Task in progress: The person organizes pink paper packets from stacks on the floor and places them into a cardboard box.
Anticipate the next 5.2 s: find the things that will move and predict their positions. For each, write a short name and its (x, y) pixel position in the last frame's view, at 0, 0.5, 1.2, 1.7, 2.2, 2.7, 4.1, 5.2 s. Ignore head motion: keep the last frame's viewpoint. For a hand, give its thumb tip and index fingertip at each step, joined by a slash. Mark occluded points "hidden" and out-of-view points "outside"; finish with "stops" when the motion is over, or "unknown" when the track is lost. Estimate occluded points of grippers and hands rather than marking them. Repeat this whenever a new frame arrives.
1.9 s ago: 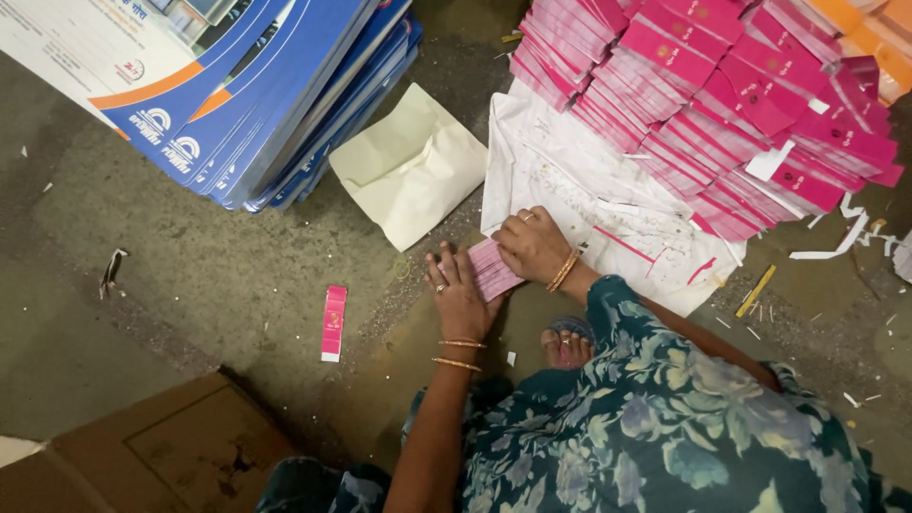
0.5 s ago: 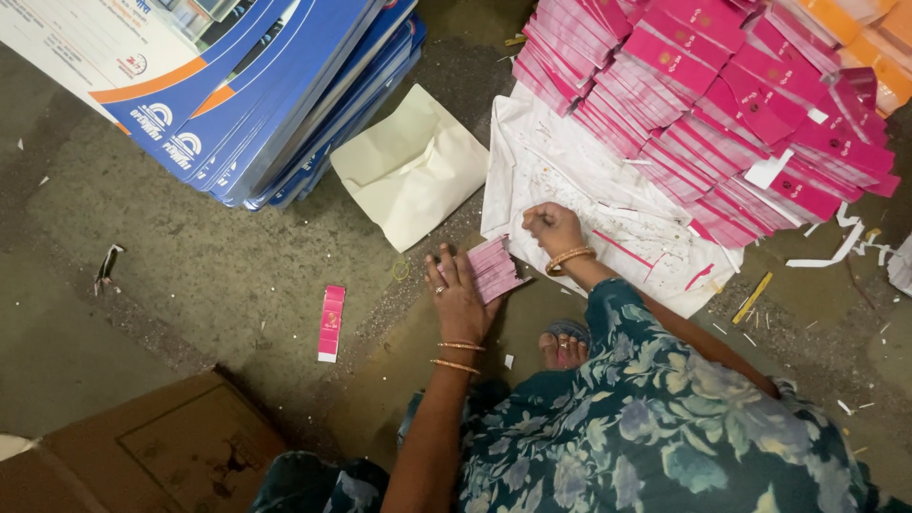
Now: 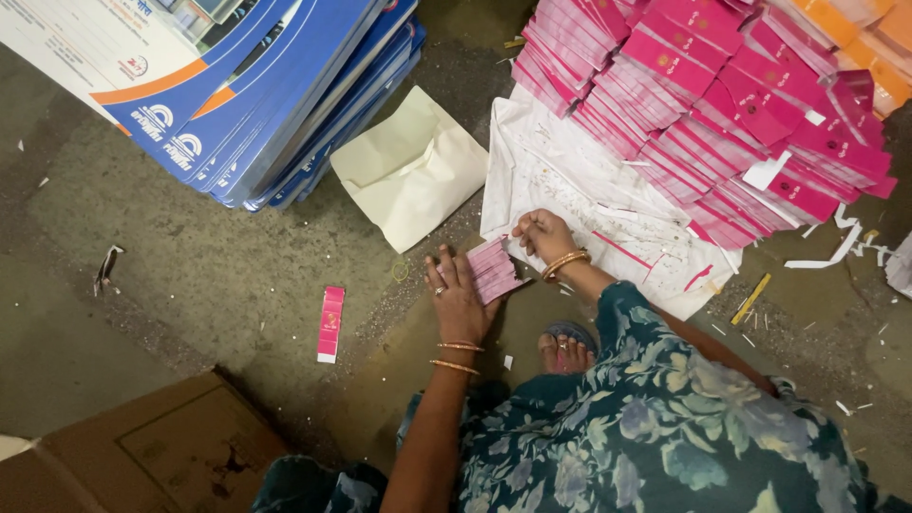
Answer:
small bunch of pink paper packets: hidden hidden hidden hidden (781, 191) (787, 190) (511, 301) hidden
left hand: (501, 295)/(458, 252) (500, 294)/(458, 252) (496, 285)/(454, 240) (512, 284)/(471, 243) (515, 283)/(475, 248) (515, 286)/(476, 251) (492, 293)/(461, 247) (483, 268)/(457, 250)
right hand: (520, 223)/(516, 225) (528, 219)/(523, 216) (481, 286)/(485, 230) (609, 215)/(631, 181) (829, 203)/(816, 219) (817, 185)/(813, 201) (534, 303)/(526, 280) (516, 311)/(499, 266)

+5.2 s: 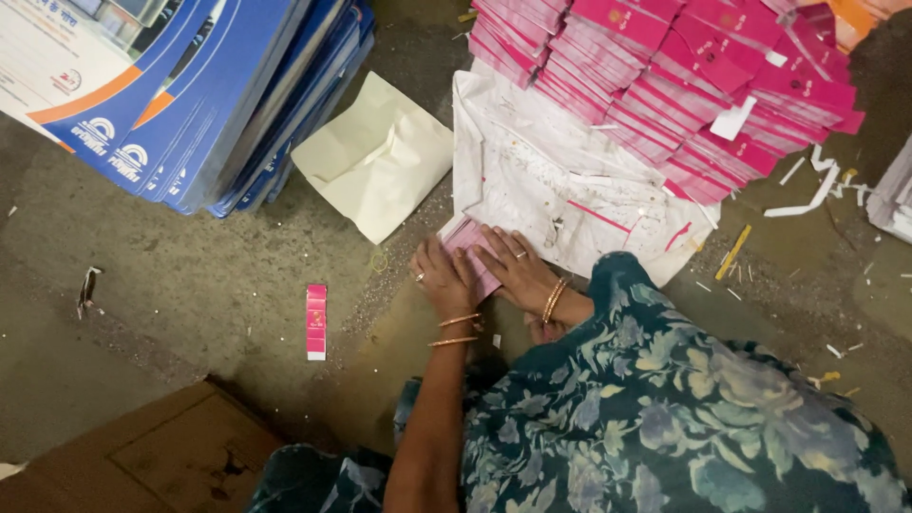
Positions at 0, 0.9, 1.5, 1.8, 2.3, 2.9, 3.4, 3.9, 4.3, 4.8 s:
thick bundle of pink paper packets: (472, 256) (462, 269) (464, 279) (465, 283) (469, 282) (481, 274) (477, 268) (474, 276) stops
thin stack of pink paper packets: hidden (449, 231) (447, 230) (460, 189) (503, 208) stops
cream paper envelope: (375, 157) (375, 157) (375, 157) (375, 157) (375, 157) (375, 157) (375, 157) (387, 172) (411, 188) (401, 240)
left hand: (459, 248)/(432, 233) (441, 241)/(433, 245) (442, 244)/(426, 232) (453, 207)/(446, 202) (431, 244)/(399, 223) (507, 292)/(453, 239) (475, 296)/(445, 249) (475, 310)/(441, 260) (467, 308)/(434, 257) (470, 303)/(436, 256)
right hand: (497, 289)/(475, 244) (495, 294)/(457, 244) (496, 291)/(458, 244) (501, 293)/(464, 251) (502, 296)/(463, 247) (487, 307)/(461, 234) (475, 218)/(443, 170) (396, 148)/(370, 149) (433, 197)/(423, 189) (384, 163)/(378, 148)

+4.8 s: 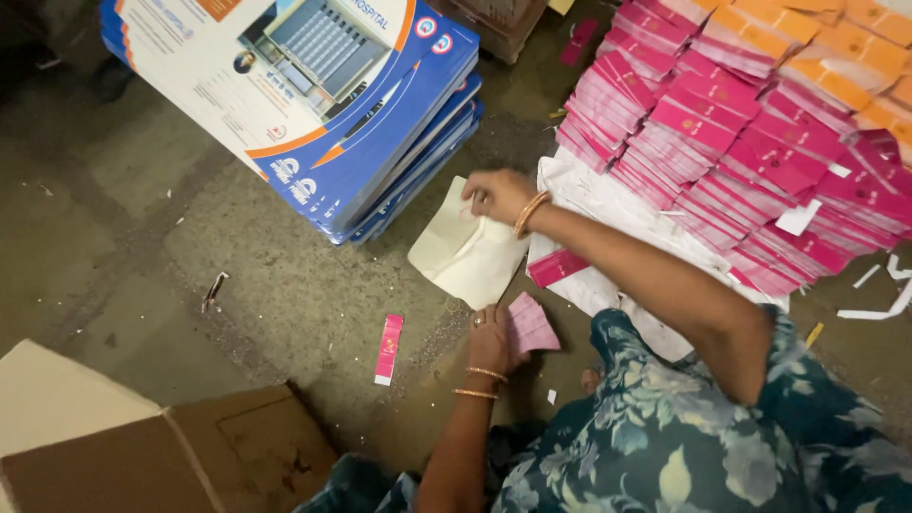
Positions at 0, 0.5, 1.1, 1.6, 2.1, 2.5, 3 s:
thick bundle of pink paper packets: (530, 325) (476, 217) (506, 265) (583, 285) (583, 291) (550, 278) (489, 239)
thin rubber band: hidden (508, 162) (543, 182) (565, 203) (591, 229) (616, 254) (672, 304)
left hand: (526, 350)/(502, 301) (467, 240)/(483, 195) (512, 326)/(491, 211) (611, 299)/(564, 211) (614, 288)/(552, 209) (560, 332)/(546, 221) (500, 257)/(477, 199)
right hand: (473, 213)/(471, 200) (518, 161)/(521, 139) (586, 121)/(572, 122) (640, 301)/(622, 314) (724, 365)/(730, 385) (696, 273)/(680, 288) (700, 395)/(548, 213)

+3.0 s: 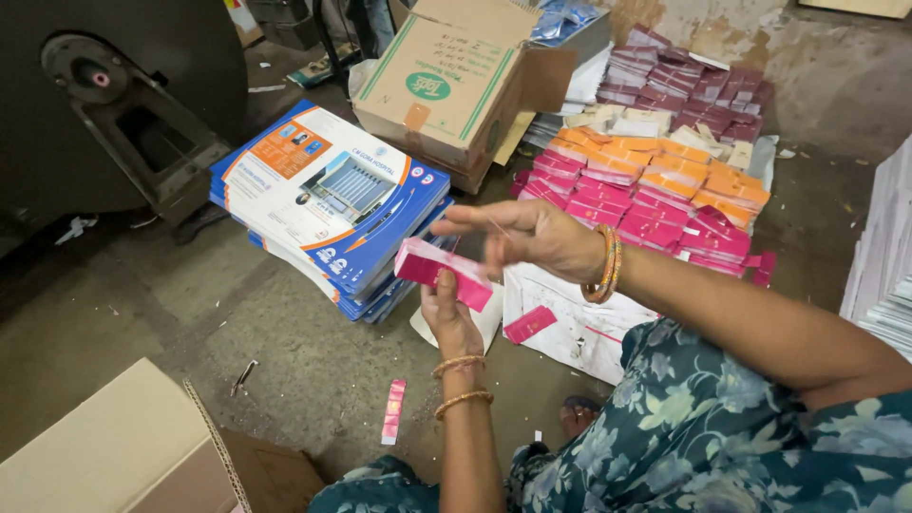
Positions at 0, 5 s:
thick bundle of pink paper packets: (443, 272) outside
left hand: (448, 273)/(437, 256) outside/(233, 511)

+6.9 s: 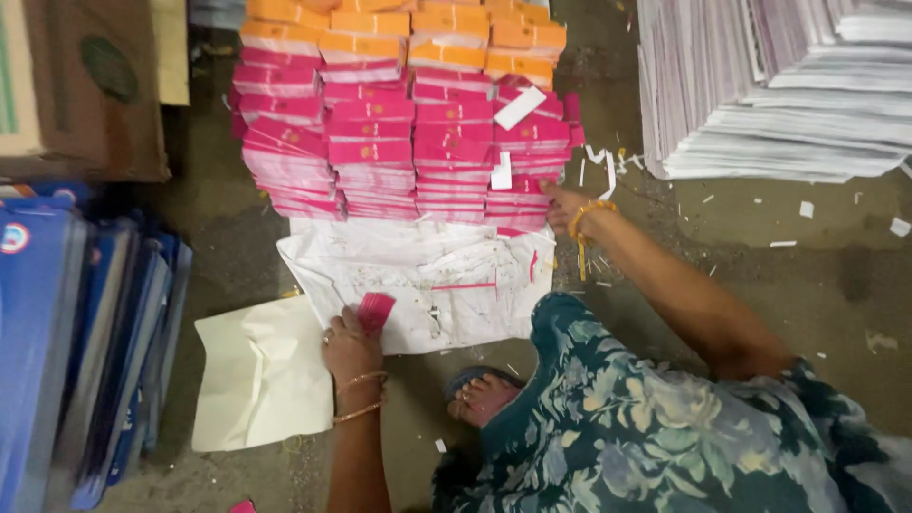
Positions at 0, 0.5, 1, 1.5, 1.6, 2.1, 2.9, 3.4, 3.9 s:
thin stack of pink paper packets: (373, 313) (380, 326) (381, 328) (399, 337) (402, 342) (405, 357) (392, 351) (400, 339) (409, 343)
handful of pink paper packets: hidden hidden (529, 195) (445, 358) (426, 371) (422, 362) (405, 360) (414, 350) (421, 354)
left hand: (377, 325)/(348, 309) (380, 336)/(369, 334) (391, 342)/(375, 347) (395, 349)/(384, 345) (400, 355)/(391, 354) (431, 377)/(402, 376) (426, 363)/(365, 350) (434, 355)/(375, 343) (436, 362)/(385, 349)
right hand: (542, 182)/(546, 203) (530, 183)/(541, 205) (544, 190)/(544, 195) (456, 345)/(444, 321) (435, 361)/(421, 334) (431, 365)/(410, 337) (435, 362)/(395, 329) (467, 298)/(453, 264) (539, 208)/(540, 217)

